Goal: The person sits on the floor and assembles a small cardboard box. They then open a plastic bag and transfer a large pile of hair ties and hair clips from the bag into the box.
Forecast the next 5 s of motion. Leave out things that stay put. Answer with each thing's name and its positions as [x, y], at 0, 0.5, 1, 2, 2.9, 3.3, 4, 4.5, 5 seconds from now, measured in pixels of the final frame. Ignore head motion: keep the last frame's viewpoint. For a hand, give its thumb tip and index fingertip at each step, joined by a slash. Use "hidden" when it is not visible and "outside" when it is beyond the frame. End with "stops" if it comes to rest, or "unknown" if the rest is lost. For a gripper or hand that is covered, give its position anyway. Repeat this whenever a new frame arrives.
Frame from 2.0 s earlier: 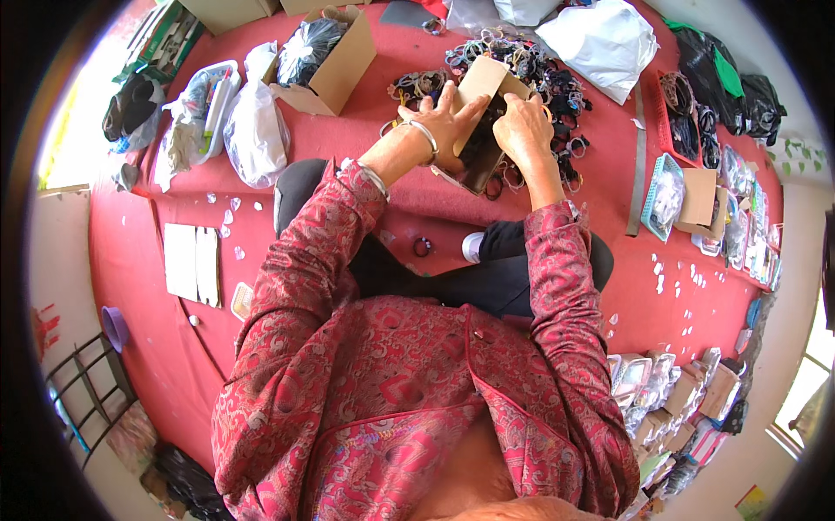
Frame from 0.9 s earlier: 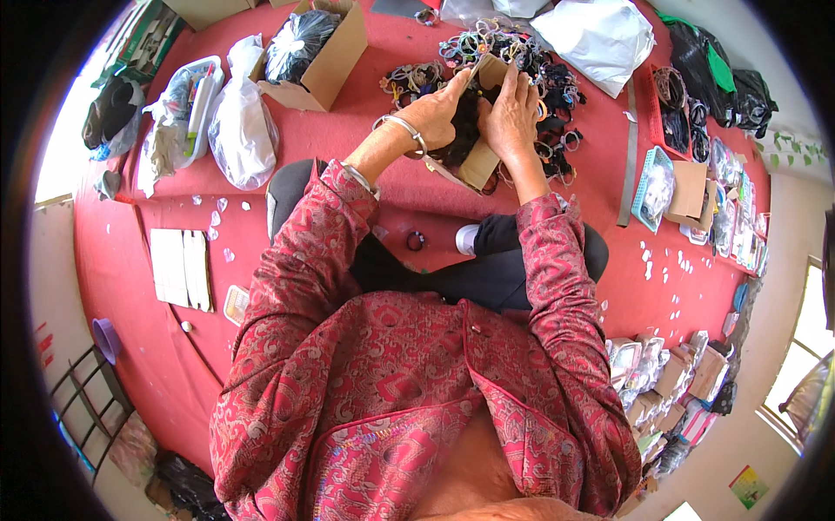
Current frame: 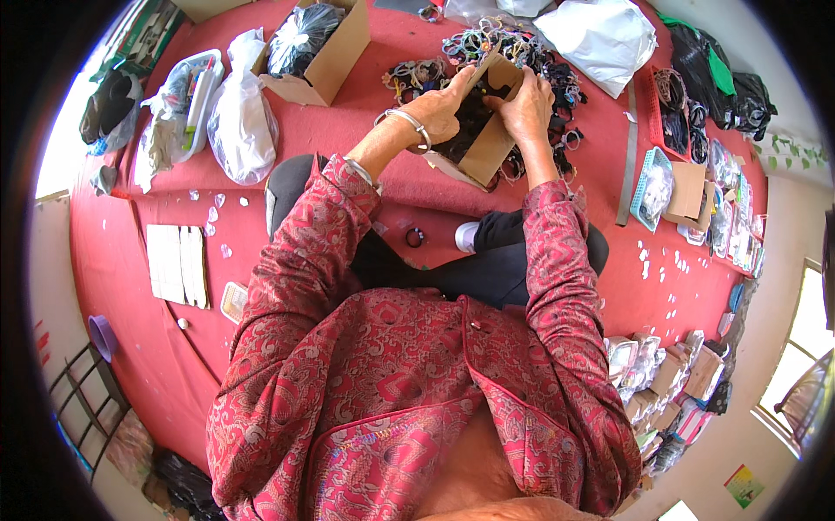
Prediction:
left hand: [450, 117]/[464, 64] [446, 116]/[461, 61] [440, 117]/[467, 63] [452, 102]/[477, 58] [472, 105]/[498, 69] [472, 109]/[496, 73] [467, 103]/[492, 67] [469, 103]/[494, 66] [470, 119]/[493, 75]
right hand: [491, 100]/[527, 67] [509, 83]/[520, 68] [496, 74]/[512, 63] [506, 66]/[508, 64] [502, 70]/[505, 62] [484, 87]/[511, 54] [474, 92]/[523, 52] [513, 89]/[533, 59] [513, 92]/[518, 75]

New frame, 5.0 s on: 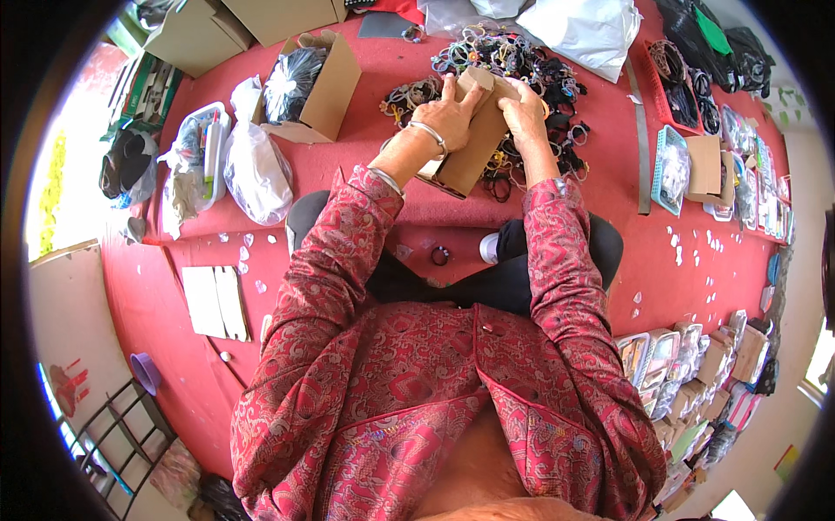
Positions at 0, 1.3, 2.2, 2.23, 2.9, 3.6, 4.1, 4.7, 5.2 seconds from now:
small brown cardboard box: [468, 133] [466, 137] [440, 143] [439, 143] [422, 152] [418, 153] [412, 165] [420, 167] [420, 174]
left hand: [465, 134]/[479, 86] [456, 135]/[443, 81] [377, 181]/[387, 150] [373, 181]/[384, 150] [342, 168]/[362, 140] [343, 151]/[340, 157] [342, 158]/[338, 149] [350, 149]/[352, 146] [354, 153]/[360, 146]
right hand: [503, 98]/[506, 80] [484, 80]/[496, 84] [481, 88]/[496, 91] [482, 88]/[496, 91] [469, 121]/[485, 125] [461, 127]/[465, 123] [468, 157]/[471, 135] [486, 155]/[481, 120] [459, 149]/[462, 146]

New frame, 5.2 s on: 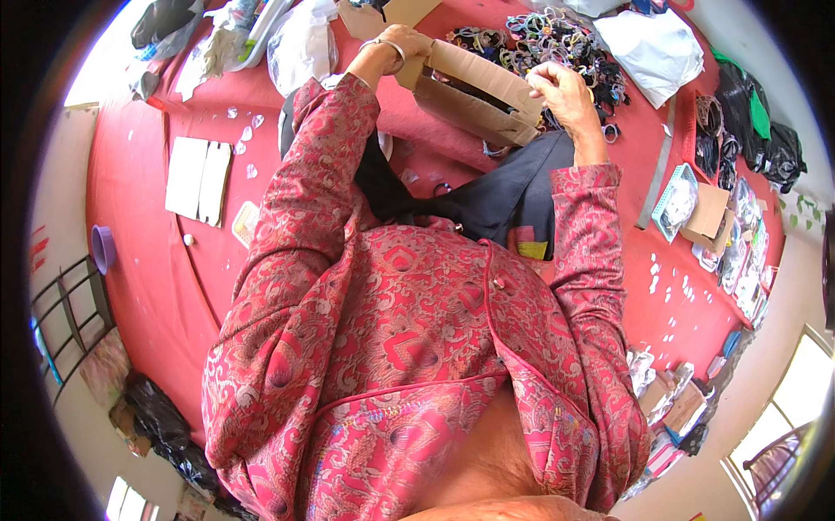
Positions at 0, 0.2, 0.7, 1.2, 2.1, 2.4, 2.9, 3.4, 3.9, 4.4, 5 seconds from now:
right hand: [529, 82]/[529, 82] [509, 127]/[517, 107] [513, 114]/[524, 100] [513, 104]/[517, 92] [459, 83]/[465, 70] [457, 89]/[457, 73] [498, 35]/[488, 33] [468, 60]/[468, 60] [577, 29]/[563, 30] [482, 49]/[483, 52] [461, 83]/[457, 75]

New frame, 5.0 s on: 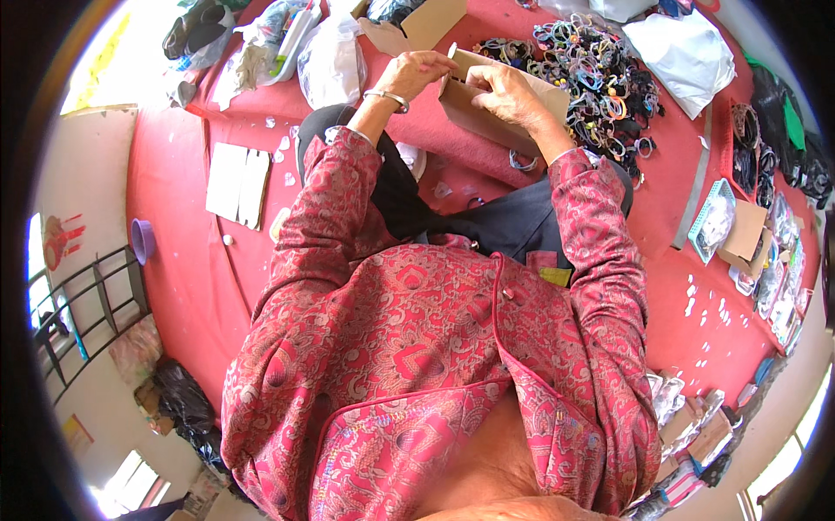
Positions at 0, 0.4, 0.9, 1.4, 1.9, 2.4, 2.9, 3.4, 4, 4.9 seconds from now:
left hand: [447, 68]/[453, 63] [451, 66]/[452, 63] [450, 73]/[458, 68] [455, 85]/[465, 68] [454, 82]/[461, 69] [462, 63]/[447, 67] [430, 72]/[429, 66] [449, 87]/[449, 69] [446, 92]/[438, 74] [447, 87]/[435, 73]
right hand: [481, 98]/[477, 90] [477, 99]/[470, 94] [478, 97]/[475, 90] [482, 83]/[490, 70] [480, 94]/[484, 81] [476, 97]/[474, 84] [482, 94]/[477, 80] [480, 92]/[485, 84] [499, 76]/[495, 68] [503, 92]/[484, 58]

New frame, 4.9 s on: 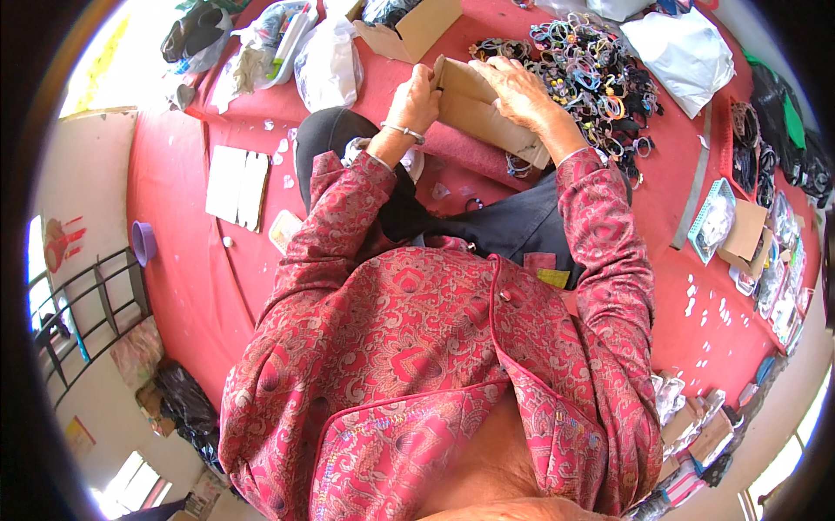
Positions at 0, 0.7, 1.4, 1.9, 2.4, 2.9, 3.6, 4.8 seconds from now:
small brown cardboard box: [491, 112] [493, 118] [498, 106] [501, 107] [501, 107] [504, 107] stops
left hand: [440, 90]/[429, 76] [455, 92]/[435, 76] [450, 84]/[441, 64] [444, 88]/[448, 66] [439, 92]/[448, 67] [442, 93]/[451, 77] [451, 86]/[441, 80] [463, 106]/[462, 81]
right hand: [497, 94]/[477, 60] [485, 97]/[473, 53] [484, 86]/[481, 69] [478, 80]/[478, 62] [476, 75]/[480, 65] [484, 69]/[487, 68] [476, 79]/[463, 68] [480, 83]/[484, 74]

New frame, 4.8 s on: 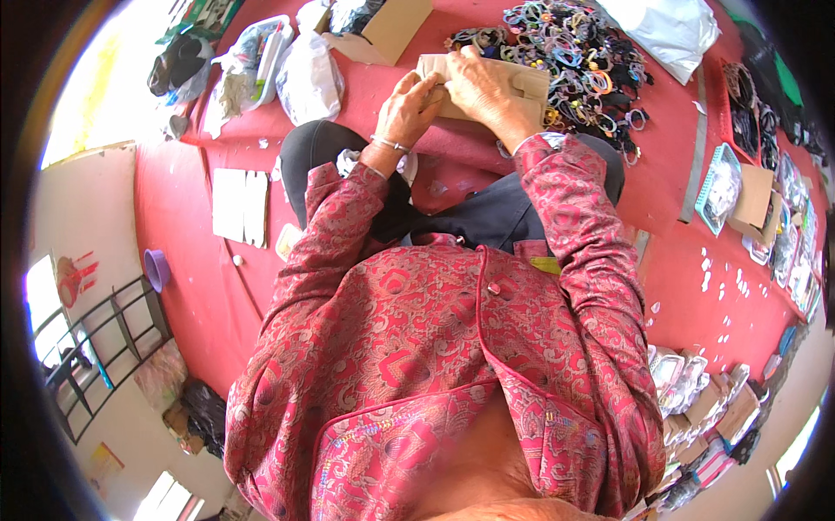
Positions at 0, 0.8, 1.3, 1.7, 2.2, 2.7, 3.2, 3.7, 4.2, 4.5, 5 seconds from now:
small brown cardboard box: [484, 94] [482, 94] [478, 98] [472, 93] [513, 40] [496, 45] [479, 59] [482, 71] [482, 77] [466, 58] [557, 24]
left hand: [439, 101]/[435, 76] [429, 91]/[429, 69] [430, 76]/[424, 55] [428, 71]/[424, 59] [454, 41]/[424, 0] [427, 34]/[435, 29] [426, 81]/[415, 56] [434, 101]/[427, 65] [426, 100]/[428, 75] [417, 81]/[409, 48] [420, 134]/[429, 118]
right hand: [453, 75]/[456, 66] [524, 93]/[559, 68] [524, 73]/[541, 85] [513, 73]/[523, 80] [599, 35]/[589, 32] [565, 54]/[561, 37] [544, 94]/[539, 76] [542, 54]/[542, 74] [532, 100]/[529, 106] [539, 100]/[541, 104] [591, 81]/[582, 76]

